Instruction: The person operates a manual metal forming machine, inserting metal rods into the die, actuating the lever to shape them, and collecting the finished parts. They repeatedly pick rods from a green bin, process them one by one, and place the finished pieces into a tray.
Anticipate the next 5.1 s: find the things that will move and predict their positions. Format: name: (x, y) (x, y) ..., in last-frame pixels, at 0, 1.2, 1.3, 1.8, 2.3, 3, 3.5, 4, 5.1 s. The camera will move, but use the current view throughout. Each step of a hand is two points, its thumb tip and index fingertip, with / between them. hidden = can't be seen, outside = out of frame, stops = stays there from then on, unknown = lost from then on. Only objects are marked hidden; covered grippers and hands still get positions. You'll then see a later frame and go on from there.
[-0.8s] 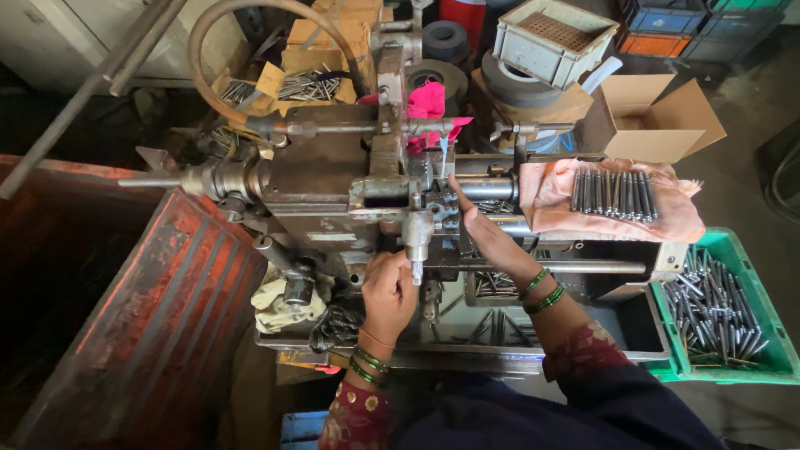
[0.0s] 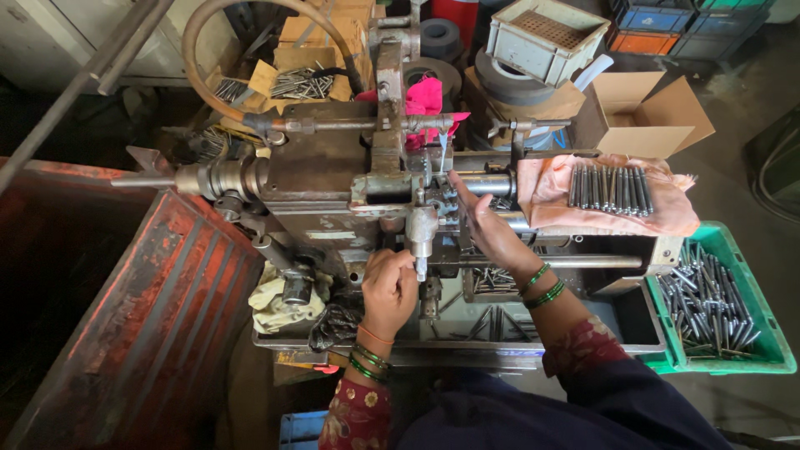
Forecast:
silver machine lever handle: (421, 235) (406, 242) (404, 242) (391, 243) (377, 247) stops
short steel rod: hidden hidden hidden hidden hidden (619, 163) (503, 166) (492, 168) (493, 166)
short steel rod: (440, 179) (478, 236) (480, 242) hidden hidden hidden hidden hidden hidden
left hand: (409, 262)/(411, 256) (401, 266)/(403, 268) (400, 267)/(403, 267) (400, 262)/(403, 255) (394, 260)/(399, 251) (396, 252)/(402, 249) (403, 248)/(409, 248) (400, 244)/(403, 240) (396, 242)/(401, 239)
right hand: (487, 195)/(452, 175) (487, 236)/(480, 223) (487, 243)/(484, 231) (631, 172)/(634, 171) (643, 168)/(651, 168) (601, 155)/(607, 155) (490, 155)/(481, 161) (477, 168)/(474, 171) (485, 165)/(477, 170)

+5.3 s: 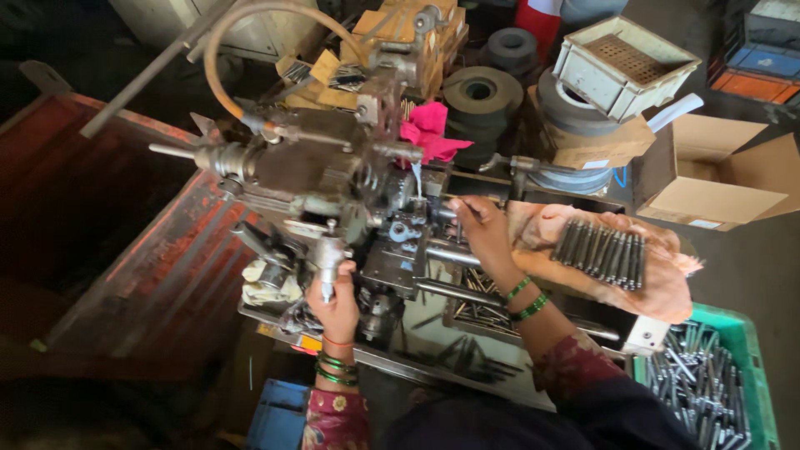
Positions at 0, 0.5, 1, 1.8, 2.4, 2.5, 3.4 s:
silver machine lever handle: (329, 259) (348, 262) (356, 265) (358, 274) (350, 284) (347, 288) (339, 297)
short steel rod: (466, 206) (455, 226) (451, 228) (420, 202) (417, 200) (415, 201) (427, 205)
left hand: (343, 264)/(348, 259) (347, 276)/(351, 268) (343, 274)/(343, 273) (344, 277)/(344, 278) (356, 278)/(347, 274) (356, 280)/(347, 274) (351, 283)/(351, 276)
right hand: (455, 204)/(450, 206) (453, 203)/(446, 206) (448, 207)/(443, 209) (417, 203)/(426, 205) (419, 202)/(420, 197) (421, 203)/(423, 199) (455, 205)/(447, 201)

